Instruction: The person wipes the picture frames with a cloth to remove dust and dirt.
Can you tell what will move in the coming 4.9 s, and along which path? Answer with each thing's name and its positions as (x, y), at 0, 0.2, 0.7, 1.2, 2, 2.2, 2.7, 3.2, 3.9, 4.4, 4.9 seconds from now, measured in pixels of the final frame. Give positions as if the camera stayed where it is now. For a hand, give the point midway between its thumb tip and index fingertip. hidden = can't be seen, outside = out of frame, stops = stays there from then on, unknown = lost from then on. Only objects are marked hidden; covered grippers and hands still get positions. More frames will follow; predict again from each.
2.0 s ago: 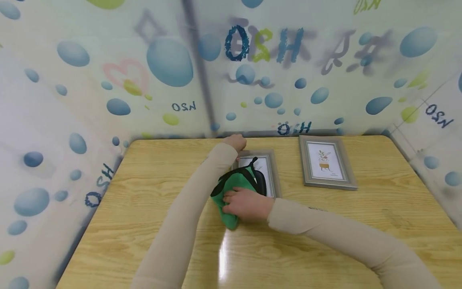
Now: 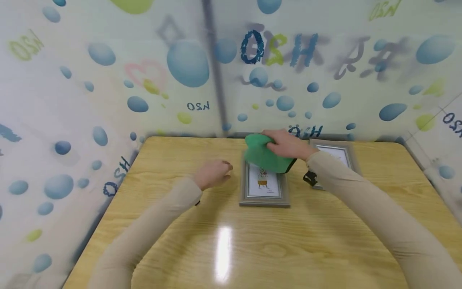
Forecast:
green cloth with black trim: (266, 155) (254, 130) (253, 159) (252, 153) (250, 164) (251, 162) (246, 151) (244, 159) (248, 148) (244, 159) (247, 153)
left hand: (227, 175) (236, 195) (239, 196) stops
right hand: (258, 142) (253, 132) (246, 175) (243, 165) (242, 175) (242, 173) (237, 155) (236, 171) (238, 153) (238, 169) (248, 153)

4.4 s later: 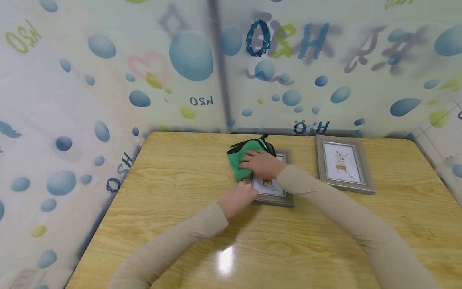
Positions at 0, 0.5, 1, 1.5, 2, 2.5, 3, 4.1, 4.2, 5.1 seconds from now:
green cloth with black trim: (248, 156) (251, 150) (314, 140) (340, 134) (348, 131) (365, 127) (377, 126) (380, 133) (378, 133) (316, 134)
gray picture frame: (270, 177) (270, 175) (256, 158) (232, 157) (212, 156) (210, 155) stops
gray picture frame: (343, 163) (343, 163) (343, 163) (343, 163) (343, 163) (343, 163) (343, 163) (328, 165) (322, 165) (290, 175)
left hand: (246, 196) (245, 195) (235, 181) (208, 180) (188, 177) (191, 173) (265, 158) (304, 183) (301, 184) (266, 195)
right hand: (242, 166) (253, 150) (308, 128) (340, 120) (350, 119) (367, 112) (380, 111) (386, 122) (384, 121) (316, 124)

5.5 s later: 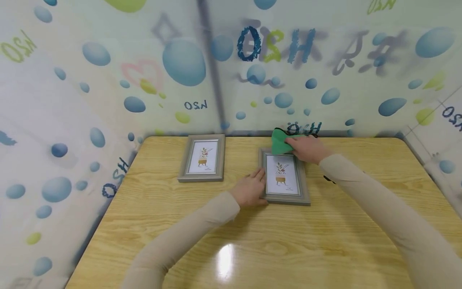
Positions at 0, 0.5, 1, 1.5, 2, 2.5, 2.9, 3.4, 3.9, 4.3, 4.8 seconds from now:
green cloth with black trim: (286, 141) (278, 143) (262, 144) (286, 143) (257, 146) (272, 149) (297, 148) (272, 146) (268, 152) (297, 147) (266, 151)
right hand: (286, 146) (273, 146) (259, 148) (281, 147) (252, 151) (274, 153) (293, 158) (264, 159) (269, 158) (293, 156) (263, 159)

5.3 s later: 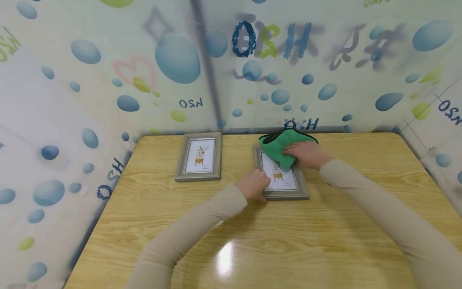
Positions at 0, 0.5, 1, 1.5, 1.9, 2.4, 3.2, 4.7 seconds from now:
green cloth with black trim: (286, 147) (294, 162) (297, 176) (291, 147) (294, 160) (294, 173) (296, 144) (301, 157)
right hand: (286, 155) (295, 173) (300, 185) (292, 154) (296, 171) (297, 185) (291, 144) (296, 157)

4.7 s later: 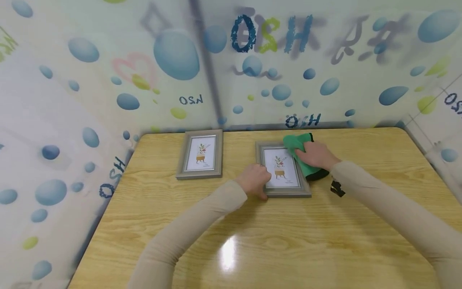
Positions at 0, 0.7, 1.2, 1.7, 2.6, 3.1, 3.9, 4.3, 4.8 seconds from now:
green cloth with black trim: (303, 154) (295, 142) (265, 147) (289, 146) (272, 150) (293, 152) (277, 156) (298, 162) (297, 163)
left hand: (261, 191) (260, 192) (259, 193) (261, 193) (259, 193) (260, 193) (264, 190) (261, 191) (257, 155)
right hand: (298, 153) (283, 150) (259, 155) (283, 156) (267, 160) (285, 164) (273, 168) (291, 175) (291, 176)

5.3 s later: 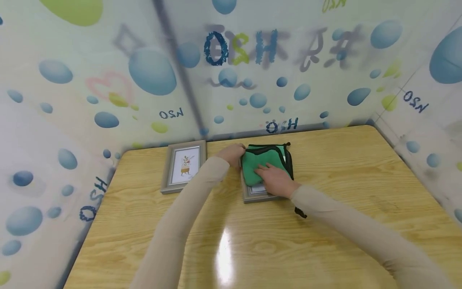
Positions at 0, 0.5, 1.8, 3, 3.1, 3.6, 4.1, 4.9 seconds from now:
green cloth with black trim: (264, 165) (262, 173) (262, 180) (272, 181) (282, 180) (257, 187) (271, 182) (265, 195)
right hand: (256, 175) (259, 185) (261, 191) (271, 193) (279, 192) (252, 200) (272, 196) (268, 207)

